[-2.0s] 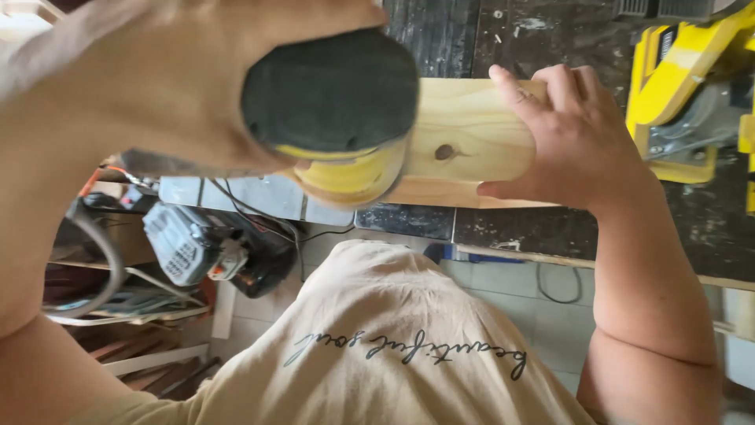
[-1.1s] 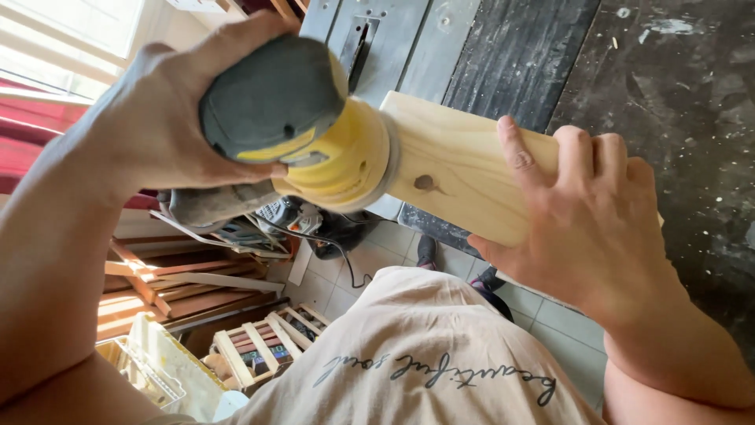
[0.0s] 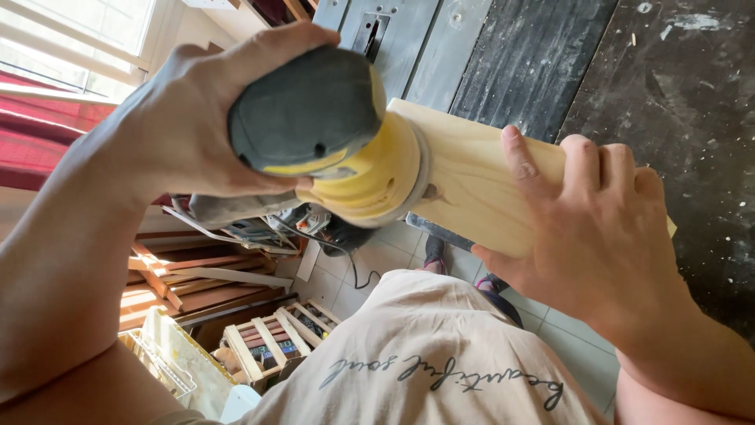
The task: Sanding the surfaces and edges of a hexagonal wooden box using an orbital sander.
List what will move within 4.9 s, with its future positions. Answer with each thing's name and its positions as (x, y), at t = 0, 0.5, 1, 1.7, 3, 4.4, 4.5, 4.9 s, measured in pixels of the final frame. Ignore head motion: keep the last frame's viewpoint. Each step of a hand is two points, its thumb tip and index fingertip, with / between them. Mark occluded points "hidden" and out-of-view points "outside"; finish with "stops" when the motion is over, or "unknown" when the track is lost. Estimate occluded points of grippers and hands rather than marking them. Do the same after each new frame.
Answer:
yellow and gray orbital sander: (334, 148) (328, 161) (319, 179) (335, 173) (298, 230) (303, 232) (301, 217) (298, 208)
left hand: (304, 186)/(332, 40) (292, 211)/(319, 68) (289, 231)/(309, 99) (302, 220)/(322, 82) (279, 287)/(271, 156) (279, 268)/(286, 160) (276, 264)/(273, 141) (284, 257)/(275, 130)
right hand: (482, 247)/(515, 134) (478, 246)/(512, 135) (471, 260)/(511, 139) (476, 256)/(513, 132) (478, 263)/(520, 136) (473, 262)/(522, 135) (469, 262)/(524, 133) (467, 271)/(519, 139)

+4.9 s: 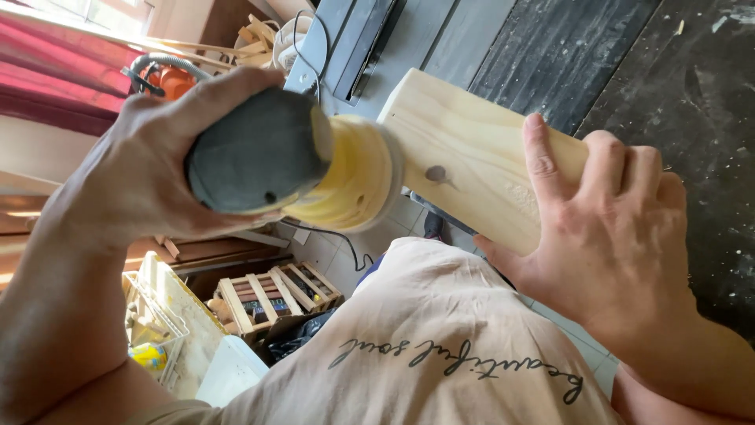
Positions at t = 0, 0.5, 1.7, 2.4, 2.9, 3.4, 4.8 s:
yellow and gray orbital sander: (297, 165) (323, 127) (321, 101) (322, 81) (329, 104) hidden (309, 122)
hexagonal wooden box: (484, 163) (487, 167) (459, 157) (446, 156) (441, 148) (427, 141) (415, 141)
left hand: (278, 215)/(279, 77) (303, 175)/(307, 15) (293, 115)/(282, 14) (316, 104)/(300, 15) (314, 128)/(312, 46) unknown
right hand: (465, 250)/(540, 118) (474, 241)/(543, 117) (492, 241)/(545, 108) (459, 209)/(506, 88) (441, 205)/(511, 88) (430, 198)/(505, 88) (427, 197)/(444, 63)

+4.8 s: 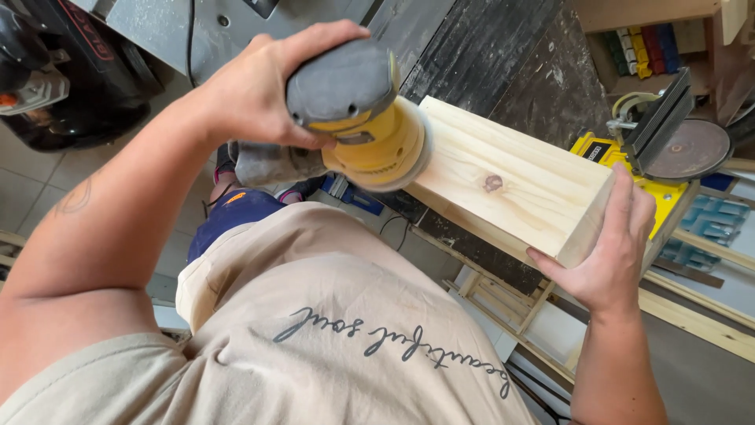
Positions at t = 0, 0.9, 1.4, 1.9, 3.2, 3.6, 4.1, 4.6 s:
yellow and gray orbital sander: (357, 122) (368, 92) (371, 96) (371, 94) (350, 139) (338, 148) (335, 153) (329, 144)
left hand: (329, 144)/(362, 29) (342, 120)/outside (346, 123)/(378, 4) (342, 122)/(374, 1) (321, 164)/(353, 53) (307, 183)/(339, 74) (303, 189)/(333, 79) (297, 177)/(330, 68)
right hand: (527, 253)/(622, 167) (525, 253)/(619, 169) (525, 255)/(618, 171) (522, 256)/(616, 171) (518, 263)/(616, 176) stops

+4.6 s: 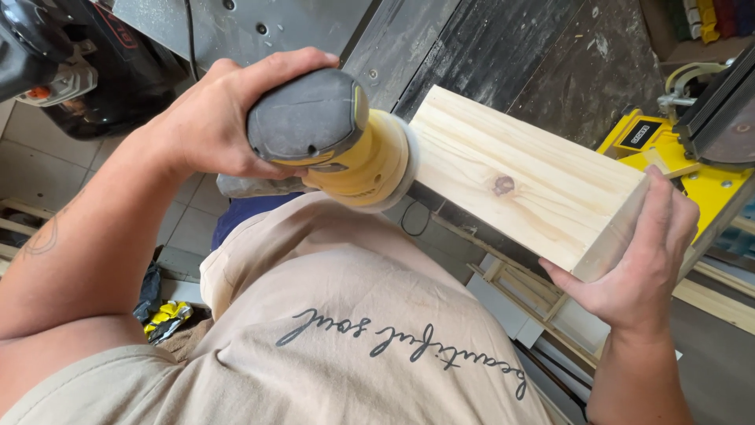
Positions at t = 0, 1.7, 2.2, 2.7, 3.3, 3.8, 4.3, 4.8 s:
yellow and gray orbital sander: (332, 142) hidden (350, 109) (344, 105) (337, 111) (345, 136) (335, 140) (337, 143)

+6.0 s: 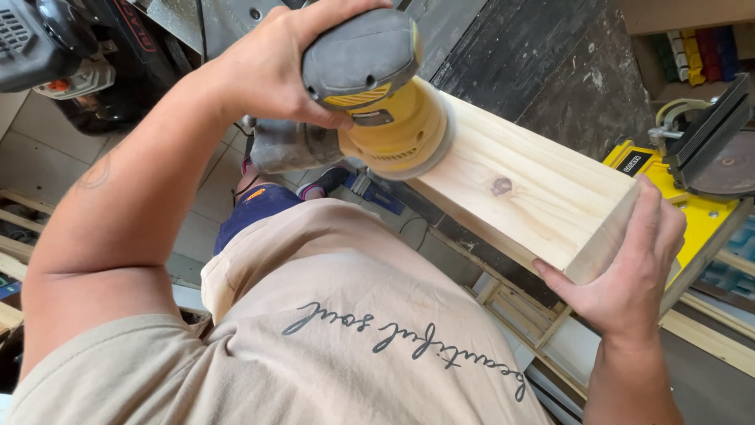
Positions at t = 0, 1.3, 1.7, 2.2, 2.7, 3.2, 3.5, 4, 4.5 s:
yellow and gray orbital sander: (375, 104) (273, 96) (303, 85) (372, 83) (385, 103) (445, 61) (459, 65) (462, 71) (445, 71)
hexagonal wooden box: (510, 187) (545, 192) (523, 171) (538, 170) (508, 165) (506, 164) (507, 163) (513, 171) (513, 170)
left hand: (349, 130)/(381, 7) (254, 128)/outside (256, 136)/outside (312, 137)/outside (333, 129)/outside (399, 90)/outside (406, 90)/outside (409, 97)/outside (395, 101)/outside
right hand: (533, 269)/(643, 182) (592, 292)/(715, 220) (575, 276)/(670, 234) (562, 261)/(654, 207) (534, 251)/(643, 142) (528, 235)/(633, 135) (524, 235)/(627, 136) stops

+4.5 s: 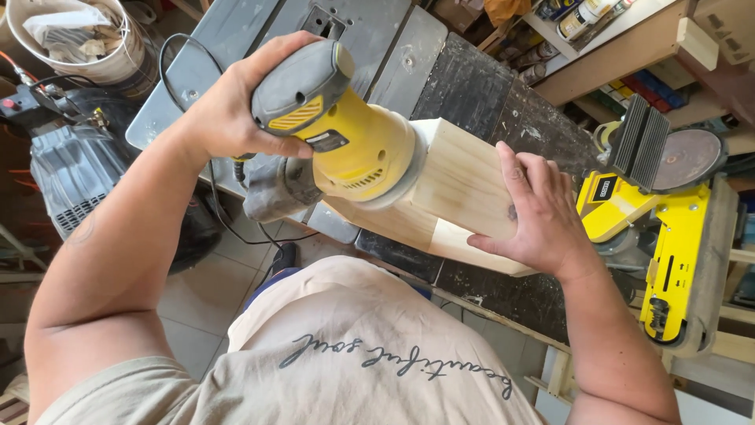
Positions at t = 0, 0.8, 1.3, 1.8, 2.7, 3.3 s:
left hand: (309, 154)/(319, 38) (308, 160)/(321, 45) (323, 147)/(328, 37) (319, 147)/(336, 32) (321, 150)/(340, 34) (320, 144)/(335, 30)

